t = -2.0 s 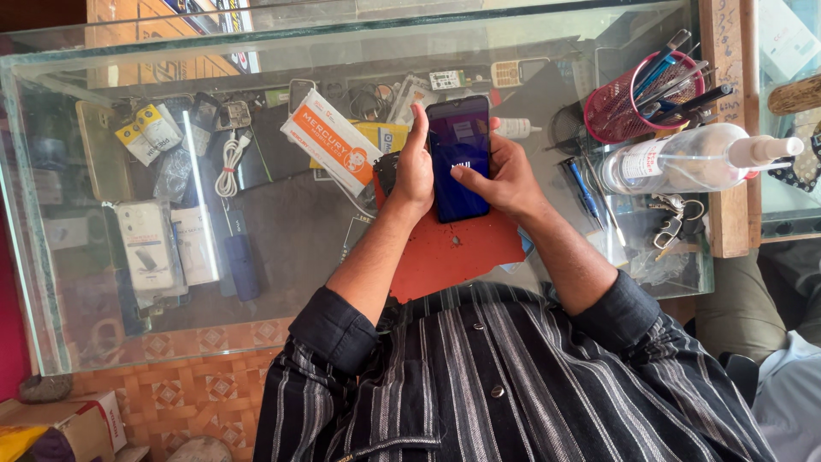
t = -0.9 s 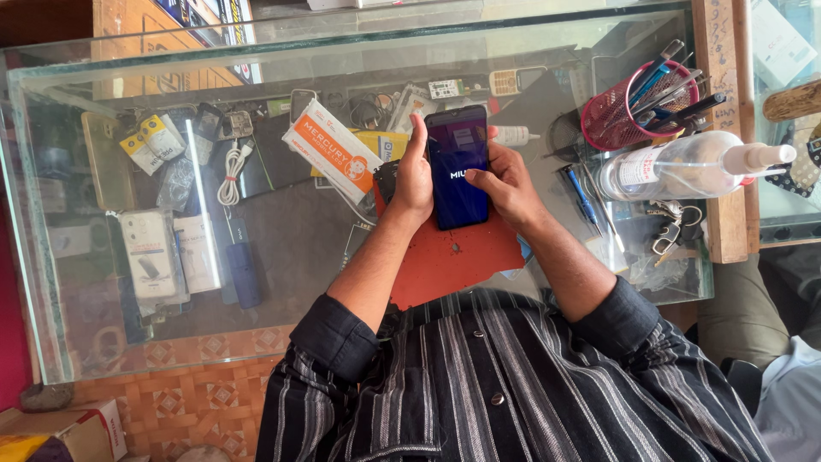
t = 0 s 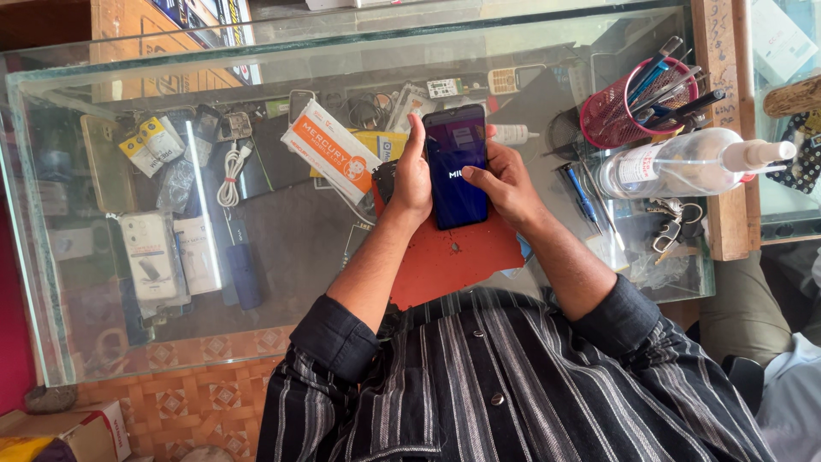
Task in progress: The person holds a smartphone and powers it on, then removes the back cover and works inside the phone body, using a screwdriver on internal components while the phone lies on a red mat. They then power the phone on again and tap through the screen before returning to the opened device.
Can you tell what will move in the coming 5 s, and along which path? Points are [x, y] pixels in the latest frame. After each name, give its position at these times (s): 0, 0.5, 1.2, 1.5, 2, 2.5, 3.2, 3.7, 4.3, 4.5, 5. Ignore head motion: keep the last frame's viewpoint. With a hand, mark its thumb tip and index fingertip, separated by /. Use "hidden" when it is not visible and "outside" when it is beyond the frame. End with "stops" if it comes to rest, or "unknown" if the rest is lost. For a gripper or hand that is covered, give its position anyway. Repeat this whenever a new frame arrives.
left hand: [409, 113]/[476, 114] [408, 112]/[475, 114] [408, 112]/[477, 117] [406, 113]/[474, 116] [406, 113]/[472, 116] [405, 115]/[471, 117] [406, 112]/[469, 119] [405, 113]/[468, 119] [409, 114]/[469, 119] [409, 116]/[451, 114] [410, 117]/[453, 119]
right hand: [466, 170]/[458, 161] [465, 170]/[458, 162] [469, 178]/[456, 157] [452, 179]/[450, 156] [454, 179]/[450, 157] [457, 178]/[450, 154] [463, 171]/[454, 161] [467, 183]/[451, 157] [486, 178]/[454, 160] [497, 151]/[461, 152] [485, 152]/[456, 153]

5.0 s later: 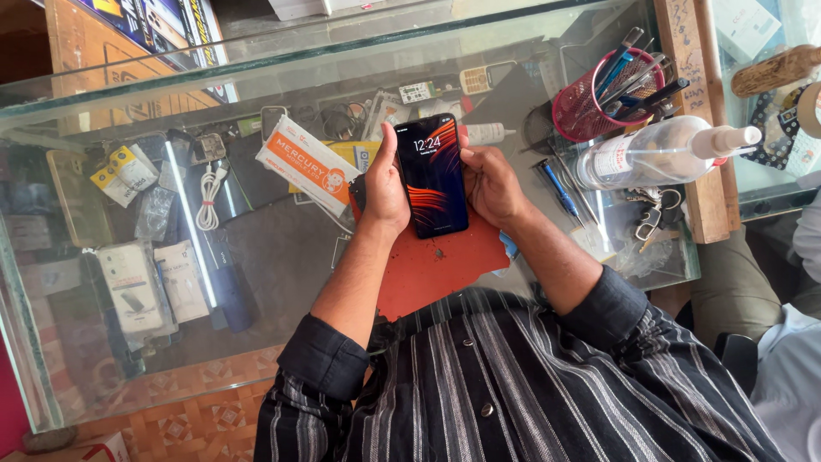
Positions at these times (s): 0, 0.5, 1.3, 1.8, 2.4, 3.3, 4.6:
right hand: [463, 154]/[434, 156] [470, 138]/[435, 144] [466, 161]/[434, 157] [462, 162]/[441, 170] [458, 167]/[441, 180] stops

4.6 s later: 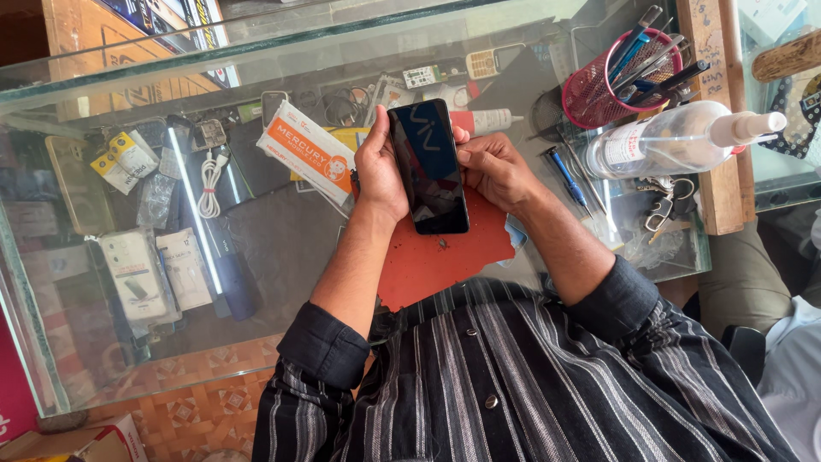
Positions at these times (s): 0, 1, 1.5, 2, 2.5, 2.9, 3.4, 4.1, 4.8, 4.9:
left hand: [374, 104]/[441, 117] [372, 103]/[433, 99] [374, 103]/[443, 99] [374, 103]/[444, 102] [379, 101]/[442, 100] [379, 101]/[443, 110] [374, 103]/[437, 108] [359, 100]/[429, 97] [373, 101]/[429, 105] [372, 100]/[436, 108]
right hand: [463, 153]/[447, 166] [445, 194]/[427, 143] [442, 213]/[429, 132] [440, 206]/[428, 135] [470, 140]/[439, 143] [471, 146]/[443, 154] [468, 149]/[442, 159] [444, 187]/[430, 159] [469, 149]/[448, 160] [468, 152]/[451, 166]

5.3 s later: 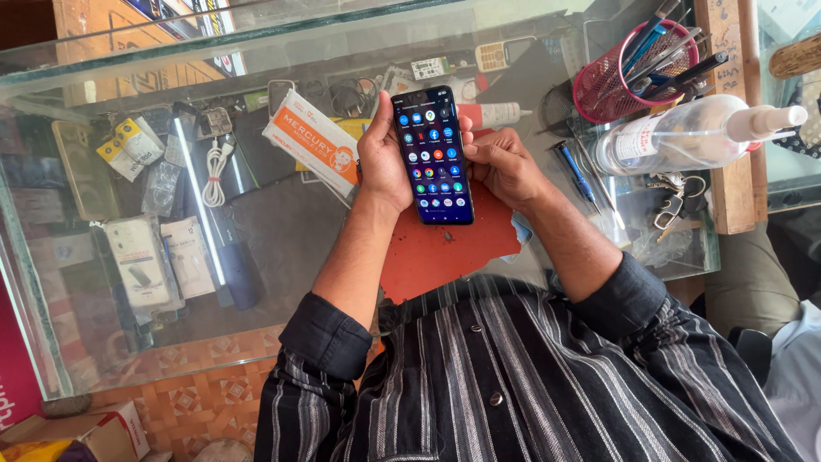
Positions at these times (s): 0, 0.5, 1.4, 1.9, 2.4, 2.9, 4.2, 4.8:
black smartphone: [434, 155] [420, 139] [431, 151] [433, 156] stops
left hand: [378, 91]/[447, 102] [355, 91]/[423, 84] [372, 90]/[443, 98] [380, 91]/[447, 103] stops
right hand: [472, 147]/[458, 164] [459, 196]/[434, 149] [475, 147]/[445, 155] [472, 145]/[455, 162] [470, 146]/[459, 167] [469, 146]/[469, 172] [473, 146]/[465, 165] [477, 144]/[468, 163]

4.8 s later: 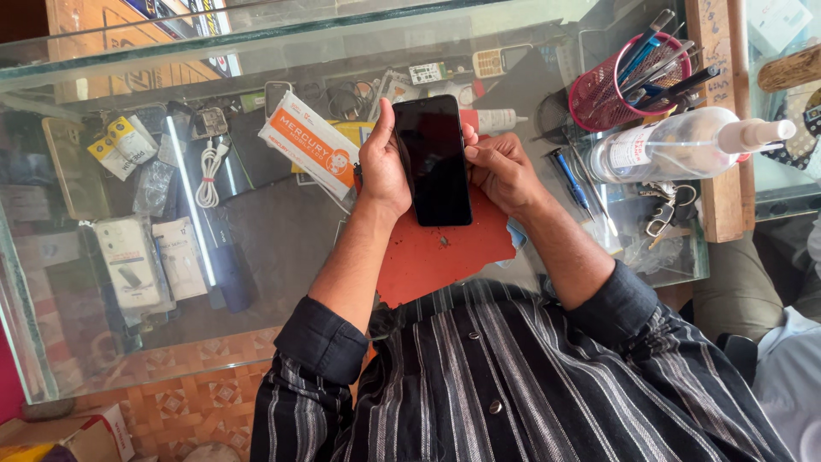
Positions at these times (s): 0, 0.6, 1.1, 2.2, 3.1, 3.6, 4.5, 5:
black smartphone: [432, 160] [450, 175] [466, 233] [459, 219] [440, 211] [460, 206] stops
black plastic motherboard cover: hidden hidden [381, 178] [361, 237] [353, 251] [421, 217] stops
left hand: [379, 98]/[447, 112] [337, 114]/[438, 109] [385, 212]/[362, 160] [378, 262]/[345, 231] [376, 261]/[347, 227] [427, 247]/[415, 204] [421, 242]/[416, 218] [372, 235]/[366, 226]
right hand: [473, 150]/[464, 168] [486, 196]/[477, 169] [471, 257]/[448, 228] [466, 252]/[445, 222] [441, 247]/[420, 211] [461, 243]/[449, 192] [451, 190]/[447, 182] [574, 182]/[588, 157]

